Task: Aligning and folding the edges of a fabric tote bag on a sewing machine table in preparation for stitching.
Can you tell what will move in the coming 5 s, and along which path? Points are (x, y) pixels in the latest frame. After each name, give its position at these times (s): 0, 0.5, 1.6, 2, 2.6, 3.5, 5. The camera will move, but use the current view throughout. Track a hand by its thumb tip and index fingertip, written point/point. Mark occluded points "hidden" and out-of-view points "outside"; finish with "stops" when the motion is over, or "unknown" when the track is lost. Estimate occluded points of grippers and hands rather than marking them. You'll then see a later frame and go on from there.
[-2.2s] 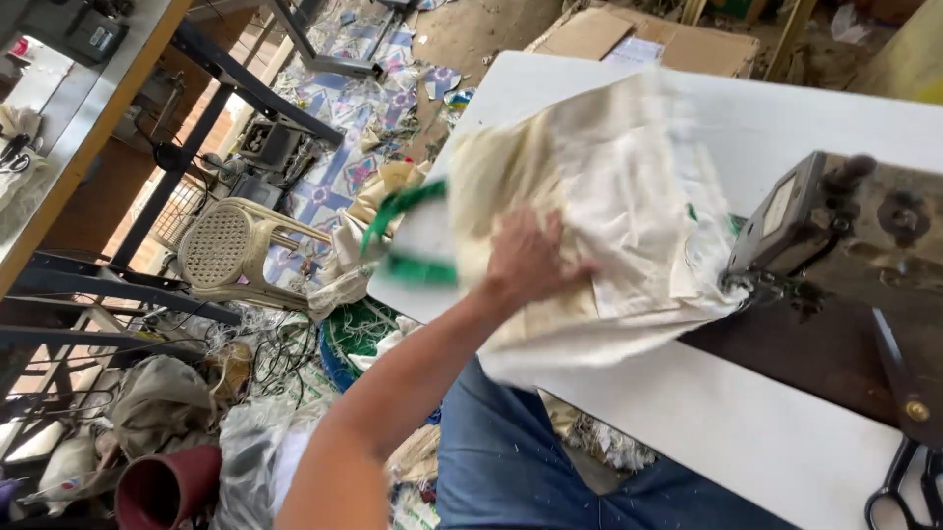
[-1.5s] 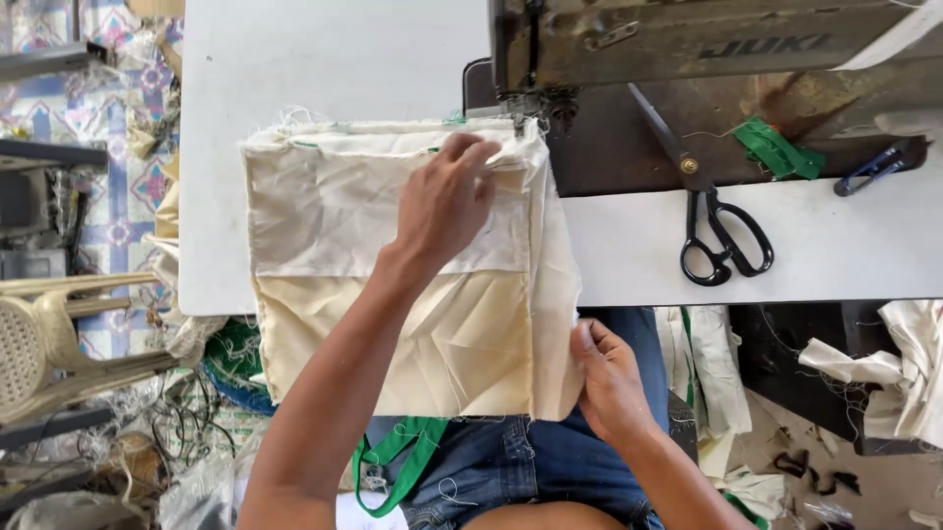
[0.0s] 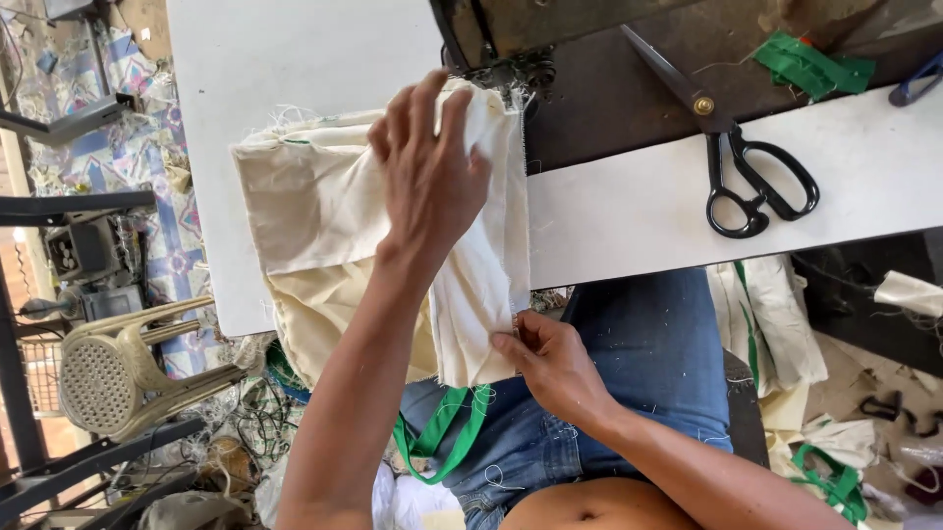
cream tote bag with green handles: (386, 253) (392, 249) (407, 263) (401, 264) (398, 251) (399, 258) (396, 261)
left hand: (445, 159)/(459, 103) (494, 117)/(482, 97) (499, 114)/(501, 114) (495, 118)/(495, 123) (488, 103)/(483, 110) (484, 238)/(473, 238) (530, 226)/(516, 175)
right hand: (495, 335)/(506, 352) (518, 316)/(535, 343) (535, 331)/(566, 358) (532, 336)/(556, 357) (527, 320)/(551, 340) (538, 323)/(561, 344) (543, 362)/(554, 364)

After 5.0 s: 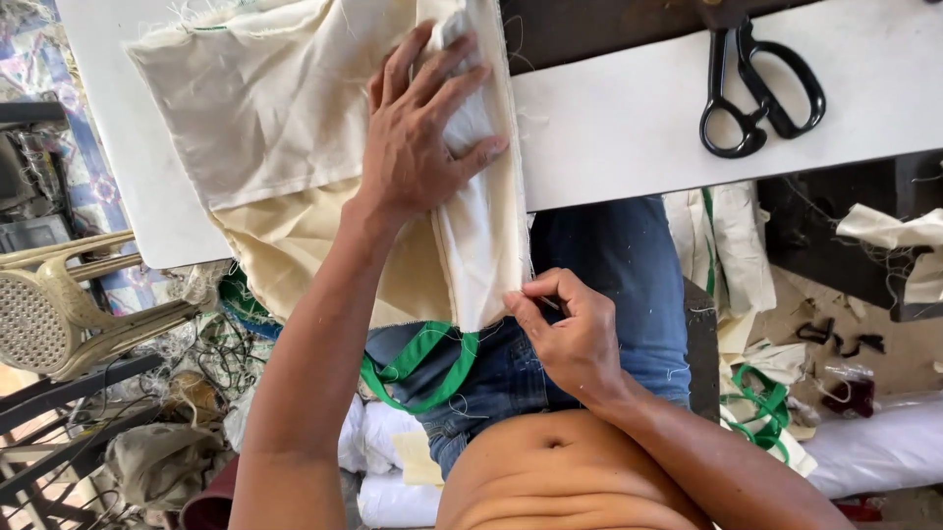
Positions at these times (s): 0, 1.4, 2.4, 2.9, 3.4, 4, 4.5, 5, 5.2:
cream tote bag with green handles: (339, 177) (354, 168) (340, 166) (341, 168) (341, 170) (362, 170) (375, 167) (346, 182) (350, 179)
left hand: (501, 140)/(486, 73) (486, 133)/(457, 110) (476, 146)/(462, 130) (477, 143)/(486, 105) (469, 133)/(461, 110) (185, 200)/(206, 190) (197, 207)/(205, 198) (203, 207)/(214, 200) (206, 206)/(214, 199)
right hand: (511, 296)/(522, 298) (469, 254)/(480, 235) (488, 211)/(492, 116) (502, 230)/(495, 132) (507, 233)/(518, 148) (508, 234)/(518, 153) (532, 221)/(535, 157) (502, 243)/(510, 162) (505, 246)/(518, 157)

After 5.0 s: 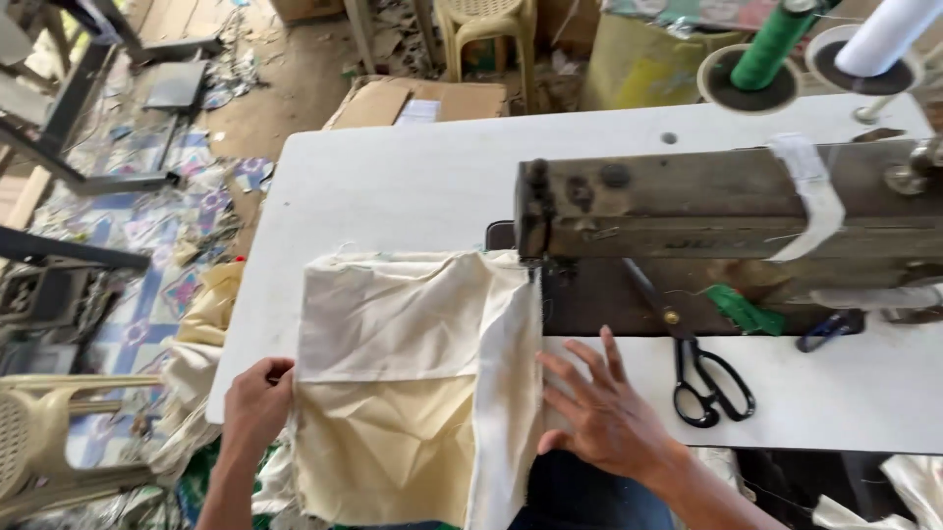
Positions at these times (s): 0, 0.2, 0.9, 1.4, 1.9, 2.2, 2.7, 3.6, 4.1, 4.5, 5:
cream tote bag with green handles: (417, 380) (420, 378) (424, 375) (432, 371) (425, 372) (417, 373) (413, 371) stops
left hand: (293, 374)/(299, 371) (294, 374)/(299, 370) (310, 367)/(309, 368) (291, 364)/(300, 377) (310, 362)/(299, 375) (307, 358)/(297, 371) (288, 347)/(280, 357) (528, 397)/(515, 394) (517, 394)/(516, 397) (532, 391)/(531, 397) (540, 398)/(532, 412)
right hand: (535, 452)/(543, 391) (537, 454)/(549, 389) (535, 453)/(550, 390) (542, 450)/(553, 391) (539, 444)/(542, 383) (544, 445)/(542, 380) (542, 442)/(542, 377) (539, 444)/(539, 375) (542, 448)/(535, 370) (542, 450)/(533, 370) (557, 451)/(555, 383)

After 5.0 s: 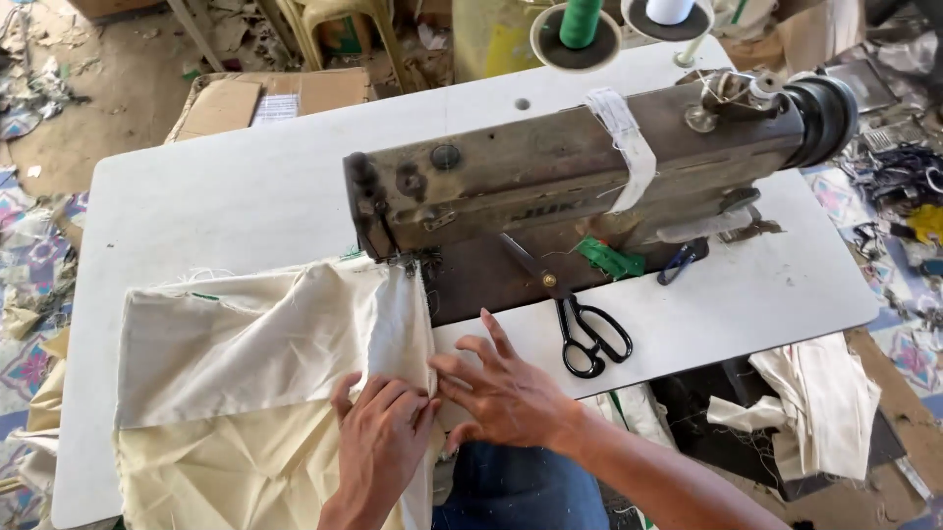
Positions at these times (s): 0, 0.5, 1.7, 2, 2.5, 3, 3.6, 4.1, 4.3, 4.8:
cream tote bag with green handles: (277, 405) (282, 405) (280, 404) (279, 403) (282, 402) (282, 403) (279, 397) (269, 363) (267, 337) (265, 324)
left hand: (430, 398)/(423, 414) (413, 400)/(411, 412) (411, 399)/(403, 408) (422, 394)/(412, 404) (426, 391)/(410, 400) (443, 417)/(413, 402) (405, 376)/(416, 350) (399, 343)/(412, 315) (393, 320)/(406, 297) (392, 314)/(401, 295)
right hand: (446, 451)/(441, 379) (439, 458)/(431, 378) (435, 457)/(428, 381) (434, 455)/(428, 381) (434, 454)/(426, 381) (434, 453)/(422, 381) (433, 453)/(438, 382) (428, 399)/(428, 341) (426, 369)/(419, 317) (426, 354)/(408, 300)

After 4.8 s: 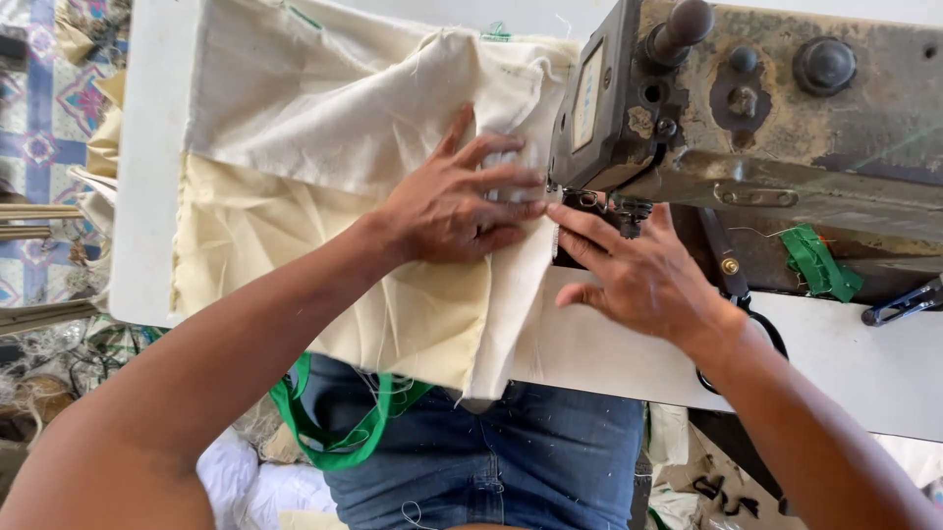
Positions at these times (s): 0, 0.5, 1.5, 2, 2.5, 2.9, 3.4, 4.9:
cream tote bag with green handles: (368, 191) (384, 188) (387, 196) (377, 186) (395, 200) (407, 200) (401, 202) (384, 206)
left hand: (523, 232)/(543, 212) (544, 231)/(537, 221) (536, 250)/(554, 215) (548, 281)/(550, 212) (540, 262)/(556, 214) (542, 266)/(559, 214) (542, 267)/(557, 217) (545, 291)/(552, 211)
right hand: (556, 305)/(551, 222) (555, 286)/(558, 210) (534, 324)/(564, 240) (553, 373)/(565, 308) (538, 405)/(545, 302) (576, 317)/(553, 303) (549, 289)/(580, 271) (530, 371)/(562, 322)

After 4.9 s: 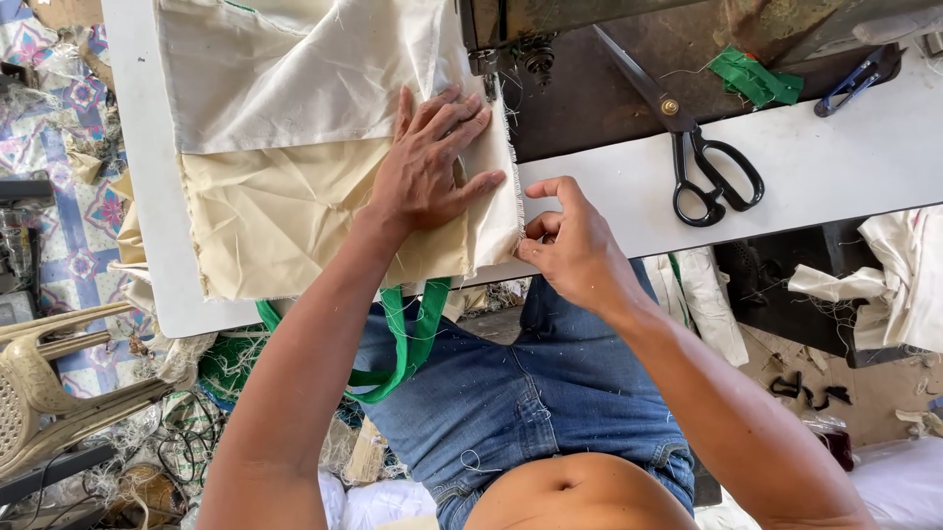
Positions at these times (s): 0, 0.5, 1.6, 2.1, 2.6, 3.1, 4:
left hand: (504, 175)/(489, 109) (501, 221)/(490, 107) (463, 239)/(489, 112) (497, 223)/(490, 111) (516, 240)/(497, 132) (504, 252)/(499, 253) (472, 234)/(464, 236)
right hand: (512, 246)/(528, 199) (520, 246)/(538, 205) (531, 237)/(504, 241) (528, 241)/(515, 249) (523, 248)/(523, 252) stops

